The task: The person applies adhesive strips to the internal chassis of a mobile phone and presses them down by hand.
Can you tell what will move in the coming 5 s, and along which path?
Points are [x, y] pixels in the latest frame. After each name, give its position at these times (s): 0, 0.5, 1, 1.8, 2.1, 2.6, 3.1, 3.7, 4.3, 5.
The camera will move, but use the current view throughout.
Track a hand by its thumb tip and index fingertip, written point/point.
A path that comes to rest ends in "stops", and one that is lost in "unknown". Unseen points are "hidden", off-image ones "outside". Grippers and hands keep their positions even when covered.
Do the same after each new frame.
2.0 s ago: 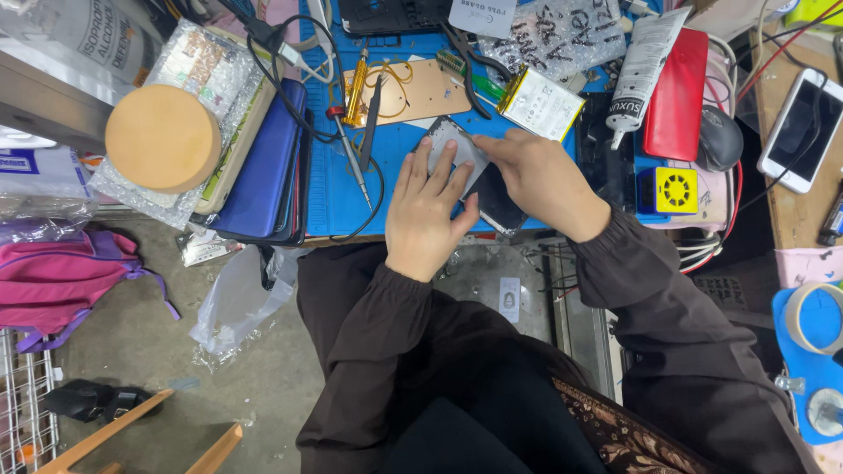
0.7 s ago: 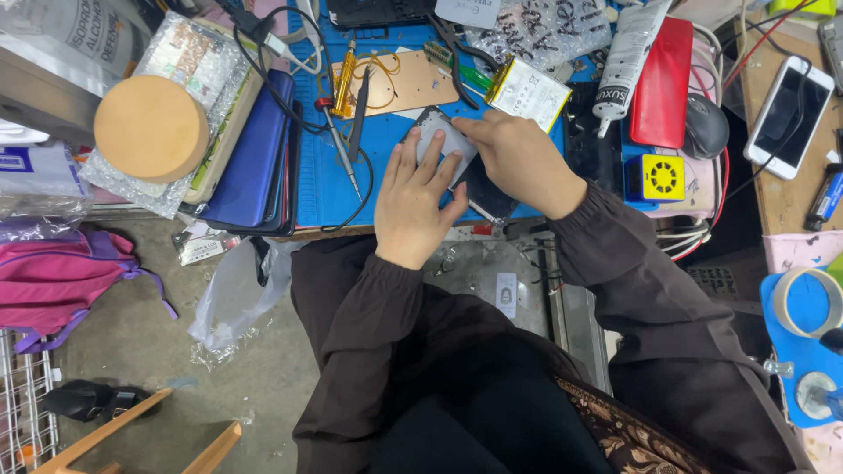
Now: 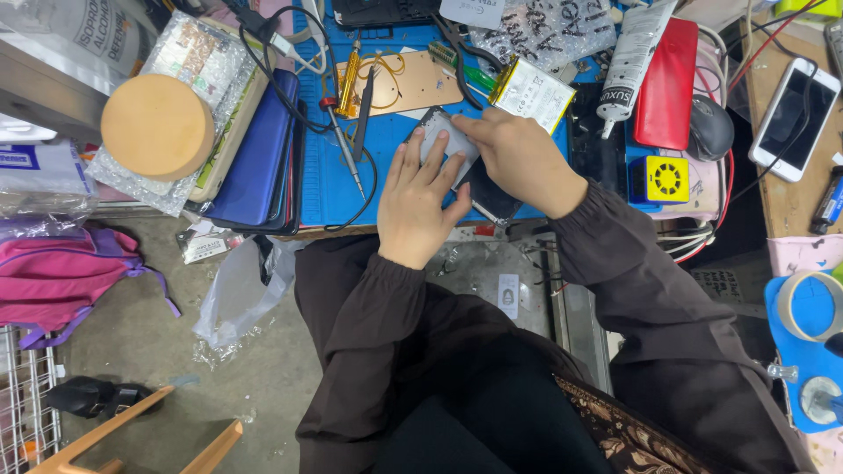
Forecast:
small thin metal tool: hidden hidden hidden hidden hidden hidden hidden hidden [452, 83] [489, 162]
left hand: [464, 187]/[459, 157] [463, 183]/[460, 154] [464, 185]/[458, 156] [464, 184]/[460, 155] [466, 185]/[460, 157] [464, 186]/[461, 157] [464, 190]/[459, 159] [468, 188]/[462, 156] [467, 182]/[461, 151] [403, 201]/[418, 165]
right hand: [481, 139]/[462, 122] [480, 142]/[461, 123] [476, 134]/[456, 116] [481, 126]/[450, 106] [475, 127]/[446, 107] [469, 112]/[436, 107] [476, 122]/[443, 107] [493, 121]/[448, 107] [477, 112]/[446, 76] [506, 176]/[485, 161]

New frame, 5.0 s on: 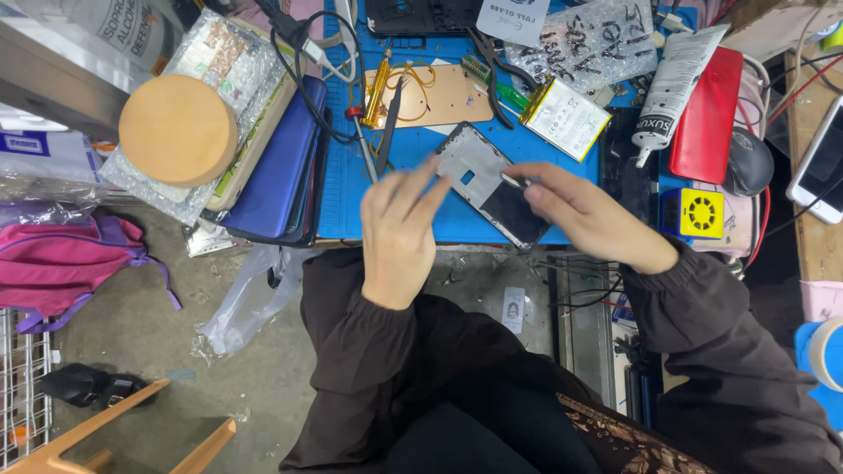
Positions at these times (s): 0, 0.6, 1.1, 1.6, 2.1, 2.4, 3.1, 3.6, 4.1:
small thin metal tool: [514, 180] hidden hidden hidden hidden hidden [500, 118] [487, 131] [483, 128]
left hand: [423, 215]/[443, 179] [490, 209]/[482, 173] [490, 208]/[482, 172] [488, 209]/[482, 171] [485, 207]/[480, 172] stops
right hand: [531, 196]/[510, 178] [506, 157]/[493, 135] [506, 154]/[490, 137] [510, 153]/[493, 131] [507, 150]/[490, 131] [505, 147]/[488, 129] [513, 125]/[508, 119] [499, 137]/[493, 129] [500, 125]/[485, 119]

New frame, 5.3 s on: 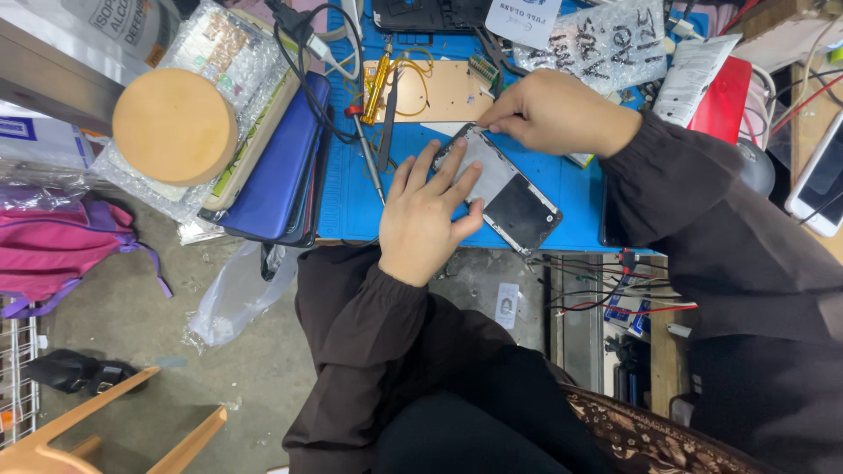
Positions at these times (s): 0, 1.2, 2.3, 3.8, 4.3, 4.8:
small thin metal tool: [482, 129] [477, 123] [474, 114] [471, 118] [479, 134] [485, 137]
left hand: [478, 201]/[476, 165] [476, 196]/[476, 162] [473, 187]/[473, 152] [474, 191]/[475, 156] [458, 169]/[467, 144] [459, 113]/[453, 112]
right hand: [497, 129]/[481, 122] [484, 123]/[473, 119] [477, 114]/[462, 102] [480, 118]/[458, 104] [493, 139]/[477, 125] [480, 146]/[474, 128]

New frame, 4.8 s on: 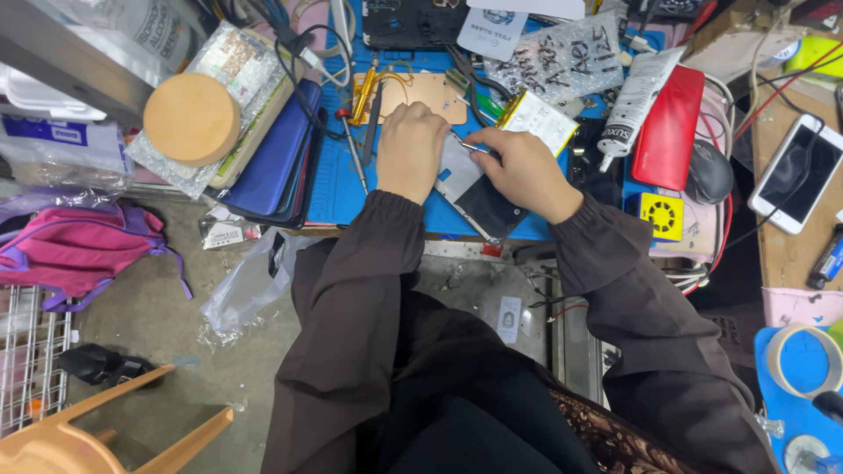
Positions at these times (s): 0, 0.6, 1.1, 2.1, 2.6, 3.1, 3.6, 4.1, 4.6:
phone chassis frame: [474, 187] [468, 184] [477, 188] [486, 190] [493, 189] [495, 189] [499, 188] [499, 189] hidden
small thin metal tool: [473, 147] [468, 148] [473, 147] [482, 144] hidden hidden hidden hidden [507, 152]
left hand: [450, 126]/[445, 126] [403, 135]/[389, 89] [480, 206]/[470, 166] [489, 210]/[482, 169] [497, 209]/[488, 167] [502, 208]/[494, 167] stops
right hand: [468, 155]/[464, 139] [471, 152]/[463, 140] [477, 141]/[465, 131] [494, 152]/[482, 135] [501, 151]/[489, 135] [500, 149]/[491, 133] [520, 159]/[514, 146] [512, 159]/[504, 143] [514, 154]/[508, 141]

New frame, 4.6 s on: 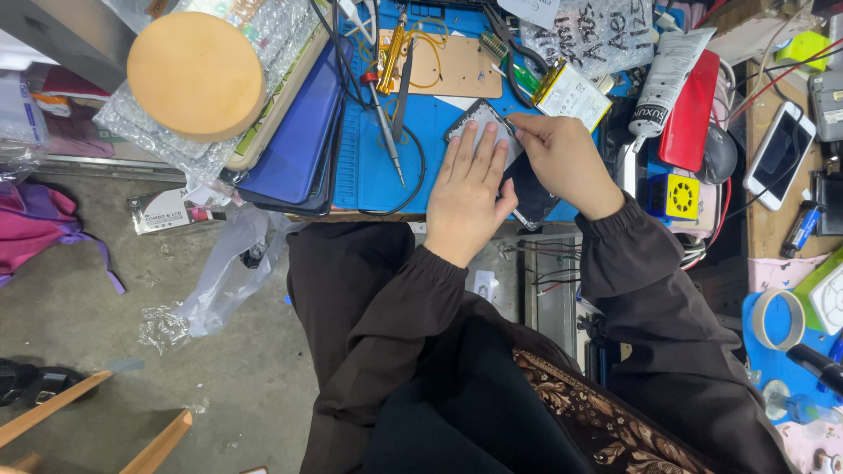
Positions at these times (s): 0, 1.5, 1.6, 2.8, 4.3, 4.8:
small thin metal tool: [510, 126] hidden hidden hidden [490, 111] [484, 103]
right hand: [518, 129]/[510, 114] [496, 121]/[492, 96] [496, 120]/[492, 97] [482, 95]/[471, 82] [492, 109]/[477, 91] [477, 98]/[465, 86]

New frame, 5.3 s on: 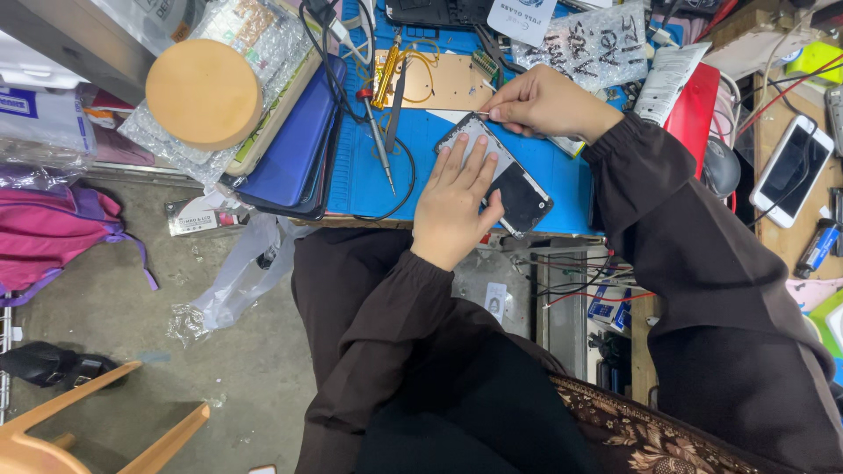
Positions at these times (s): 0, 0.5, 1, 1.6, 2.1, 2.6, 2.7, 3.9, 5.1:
phone chassis frame: [493, 174] [488, 174] [483, 168] [488, 153] [448, 169] [456, 184] [460, 190] [471, 197] [469, 197]
small thin metal tool: [482, 113] [476, 115] [494, 127] [526, 120] [529, 158] [529, 170] [537, 165] [532, 177] [531, 180]
left hand: [494, 192]/[493, 153] [488, 195]/[487, 156] [489, 235]/[509, 194] [455, 203]/[451, 155] [439, 165]/[439, 130] [503, 206]/[508, 166] [506, 212]/[511, 172] [511, 217]/[519, 179] [506, 219]/[517, 179]
right hand: [474, 111]/[466, 116] [464, 113]/[454, 112] [480, 137]/[493, 134] [511, 127]/[514, 150] [531, 173]/[526, 159] [534, 182]/[523, 162] [539, 181]/[530, 158] [541, 192]/[539, 176] [536, 194]/[541, 174]

